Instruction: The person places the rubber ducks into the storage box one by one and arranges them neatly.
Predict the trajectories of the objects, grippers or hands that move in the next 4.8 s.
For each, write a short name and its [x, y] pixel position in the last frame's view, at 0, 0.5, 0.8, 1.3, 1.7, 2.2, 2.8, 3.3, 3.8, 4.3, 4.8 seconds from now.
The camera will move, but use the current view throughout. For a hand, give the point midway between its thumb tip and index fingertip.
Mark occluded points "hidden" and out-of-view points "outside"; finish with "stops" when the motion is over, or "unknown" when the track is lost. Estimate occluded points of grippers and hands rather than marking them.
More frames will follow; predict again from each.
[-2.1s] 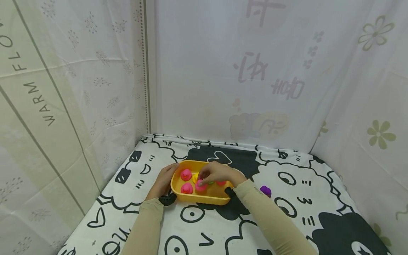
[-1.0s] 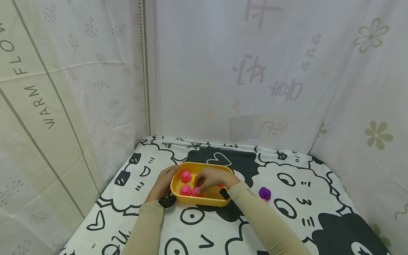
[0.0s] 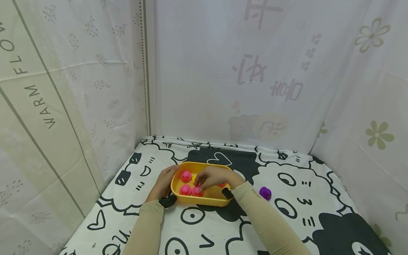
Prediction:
right hand: [192, 190] [198, 186] [207, 182] [228, 179] [247, 180] [259, 187] [262, 192] [262, 190] [263, 187] stops

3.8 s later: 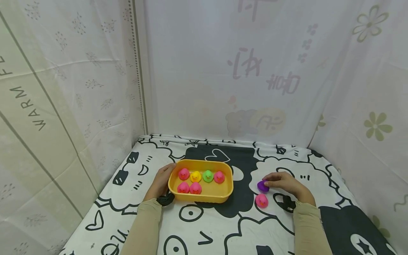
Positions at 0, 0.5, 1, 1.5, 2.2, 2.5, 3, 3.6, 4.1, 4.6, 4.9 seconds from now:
purple rubber duck: [263, 186] [263, 185] [262, 184] [260, 181] [252, 174] [247, 173] [240, 171] [226, 172] [214, 182] [211, 185] [209, 188]
right hand: [261, 183] [261, 181] [260, 180] [259, 178] [250, 171] [244, 170] [235, 168] [221, 169] [207, 180] [204, 184] [202, 186]

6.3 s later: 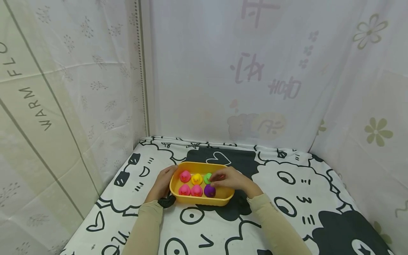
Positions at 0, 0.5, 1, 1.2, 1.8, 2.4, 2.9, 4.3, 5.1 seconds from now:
pink rubber duck: [262, 205] [262, 205] [262, 205] [262, 205] [262, 205] [262, 203] [262, 200] [258, 194] [254, 191]
right hand: [206, 184] [219, 178] [233, 181] [240, 185] [258, 198] [258, 202] [257, 196] [254, 190] [251, 187]

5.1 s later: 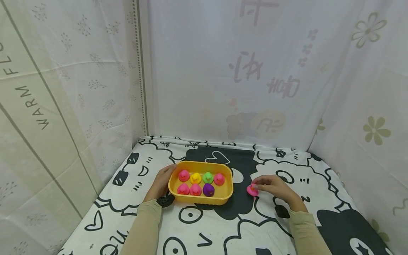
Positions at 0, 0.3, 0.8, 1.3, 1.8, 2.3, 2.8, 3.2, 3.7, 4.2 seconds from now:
pink rubber duck: [252, 190] [251, 187] [245, 180] [232, 177] [223, 184] [222, 187] stops
right hand: [249, 186] [248, 184] [242, 178] [228, 174] [217, 180] [213, 185] stops

